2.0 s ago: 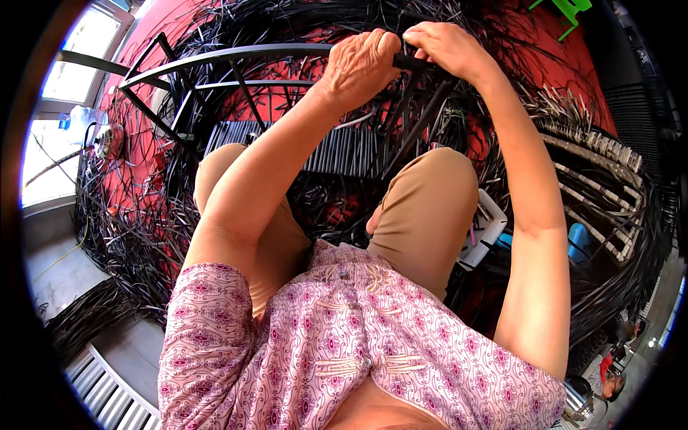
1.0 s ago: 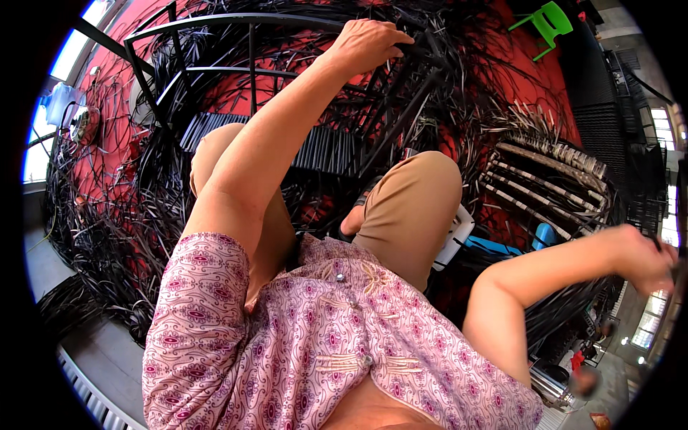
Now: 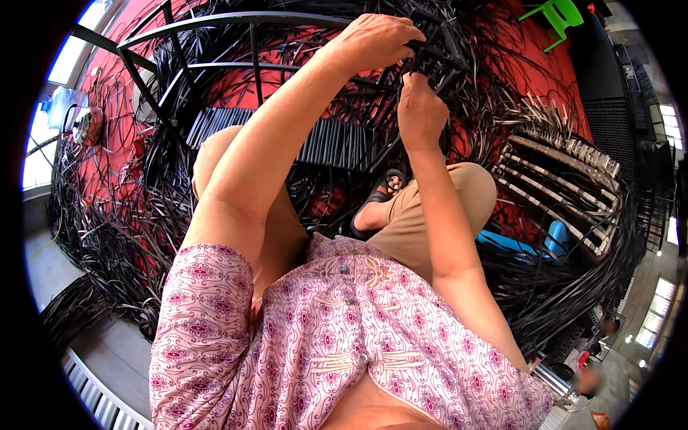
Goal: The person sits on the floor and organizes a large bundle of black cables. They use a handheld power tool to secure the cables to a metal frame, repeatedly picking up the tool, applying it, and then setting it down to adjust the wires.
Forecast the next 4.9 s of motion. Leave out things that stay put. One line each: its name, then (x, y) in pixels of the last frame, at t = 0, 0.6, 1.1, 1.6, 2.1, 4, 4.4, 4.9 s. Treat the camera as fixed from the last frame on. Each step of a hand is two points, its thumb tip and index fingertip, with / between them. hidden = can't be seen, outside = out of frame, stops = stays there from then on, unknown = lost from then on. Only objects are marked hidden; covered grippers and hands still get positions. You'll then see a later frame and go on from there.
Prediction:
black plastic rattan strip: (413, 67) (413, 61) (415, 67) (410, 68) (409, 69) (507, 65) (468, 83) (418, 48)
left hand: (412, 52)/(421, 36) (419, 52)/(419, 40) (416, 50)/(418, 40) (421, 64)/(413, 42) (417, 65)/(413, 44) (408, 51)/(411, 32) (416, 45)/(420, 28) (411, 48)/(421, 32)
right hand: (406, 78)/(411, 85) (416, 68)/(408, 67) (427, 70)/(419, 71) (409, 68)/(398, 75) (400, 69)/(388, 73) unknown

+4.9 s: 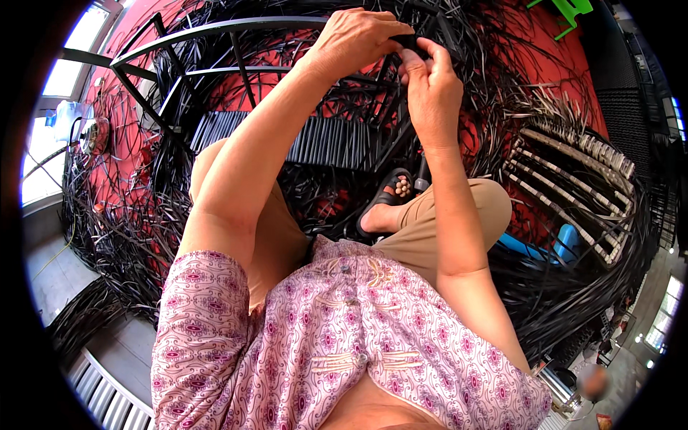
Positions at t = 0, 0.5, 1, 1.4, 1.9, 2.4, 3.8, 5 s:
black plastic rattan strip: (409, 46) (401, 55) (405, 62) (404, 72) (396, 75) (395, 70) (408, 84) (408, 69)
left hand: (401, 47)/(411, 28) (403, 46)/(403, 33) (405, 57)/(408, 39) (407, 63)/(416, 47) (413, 59)/(394, 58) (397, 66)/(397, 47) (399, 64)/(402, 51) (400, 81)/(401, 57)
right hand: (407, 53)/(418, 52) (398, 61)/(389, 64) (397, 69)/(388, 70) (396, 77)/(384, 77) (392, 81)/(382, 83) (395, 75)/(388, 78) (411, 97)/(397, 105) (390, 53)/(395, 67)

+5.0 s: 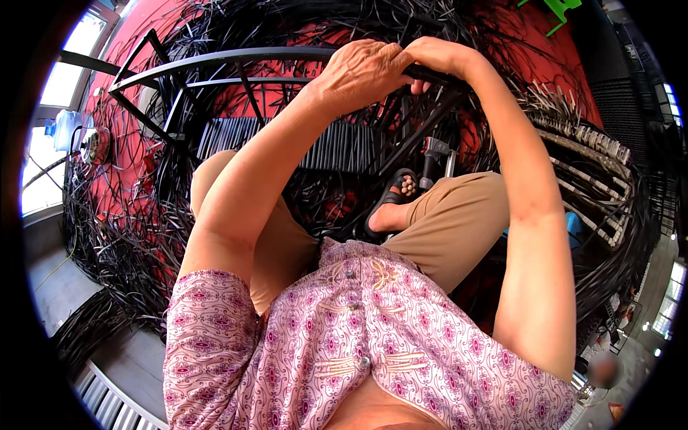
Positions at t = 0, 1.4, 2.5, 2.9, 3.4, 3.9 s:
black plastic rattan strip: (414, 70) (520, 71) (396, 58) (386, 84) (386, 88) (424, 61)
left hand: (407, 81)/(407, 59) (397, 51)/(409, 39) (396, 51)/(402, 35) (409, 53)/(399, 38) (401, 50)/(400, 35) (400, 49)/(402, 36)

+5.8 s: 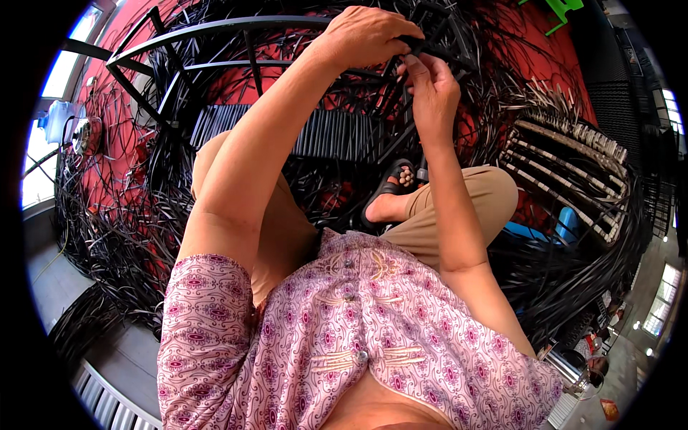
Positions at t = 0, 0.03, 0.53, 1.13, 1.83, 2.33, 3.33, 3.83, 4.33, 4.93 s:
black plastic rattan strip: (411, 52) (413, 51) (416, 66) (523, 60) (433, 53) (433, 53) hidden hidden hidden hidden
long black plastic rattan strip: hidden hidden hidden hidden (587, 216) (507, 236) (405, 235) (403, 220) (400, 222) (438, 176)
left hand: (406, 49)/(418, 33) (406, 49)/(418, 34) (405, 57)/(418, 42) (404, 52)/(413, 36) (390, 47)/(404, 32) (395, 51)/(407, 36) (402, 52)/(411, 36) (401, 44)/(412, 26) stops
right hand: (413, 58)/(414, 62) (415, 59)/(413, 62) (417, 73)/(412, 76) (613, 100)/(618, 81) (597, 212)/(595, 219) (457, 172)/(458, 148) (454, 325)/(449, 322) (427, 146)/(427, 149) (395, 160)/(396, 160) (472, 112)/(460, 105)

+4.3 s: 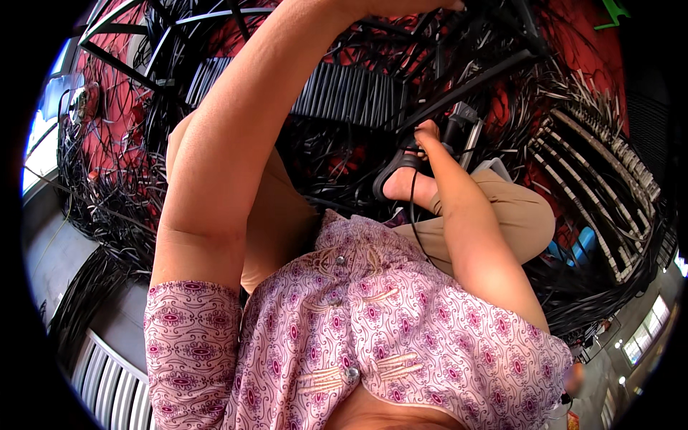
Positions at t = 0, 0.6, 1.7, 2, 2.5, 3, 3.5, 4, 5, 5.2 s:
grey and red pneumatic staple gun: (462, 127) (462, 127) (462, 127) (462, 127) (462, 127) (462, 127) (462, 127) (475, 119) (519, 129) (588, 162)
long black plastic rattan strip: (413, 193) (468, 182) (413, 137) (405, 139) (401, 136) (399, 145) (413, 183) (457, 134) (417, 86) (410, 92)
right hand: (415, 125)/(416, 124) (527, 111)/(513, 98) (463, 47)/(451, 53) (450, 48)/(436, 52) (444, 44)/(429, 46) (437, 38)/(421, 34) (433, 123)/(452, 111) (476, 126)/(475, 128) (500, 132)/(496, 135) (563, 152)/(565, 152)

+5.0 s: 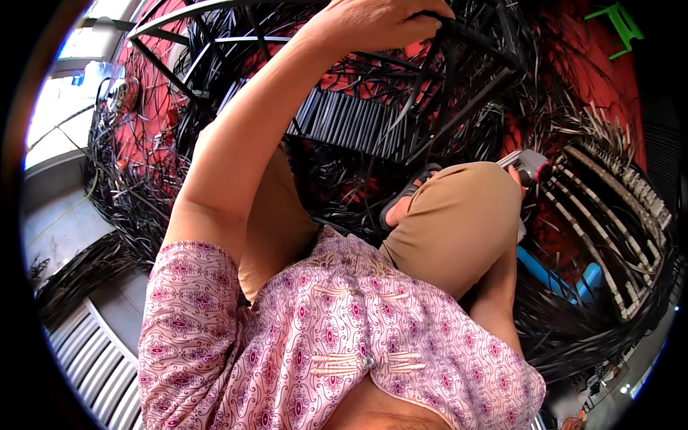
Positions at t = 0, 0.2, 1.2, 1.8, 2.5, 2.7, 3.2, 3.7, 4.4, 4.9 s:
grey and red pneumatic staple gun: (527, 167) (586, 185) (475, 132) (467, 125) (465, 126) (480, 135) (543, 124) (479, 150) stops
long black plastic rattan strip: (402, 113) (398, 119) (395, 121) (392, 119) (391, 120) (391, 120) (396, 112) (401, 128) (516, 24) (535, 3)
left hand: (433, 24)/(446, 12) (433, 23)/(441, 13) (437, 31)/(450, 18) (437, 33)/(447, 19) (437, 31)/(449, 19) (435, 30)/(446, 18) (434, 57)/(448, 31) (428, 69)/(447, 44) (424, 77)/(438, 61) (430, 79)/(448, 62)
right hand: (510, 171)/(506, 174) (563, 185)/(566, 185) (502, 169)/(503, 118) (487, 161)/(497, 114) (481, 156)/(499, 117) (488, 163)/(519, 127) (531, 134)/(537, 140) (568, 53)/(567, 40) unknown

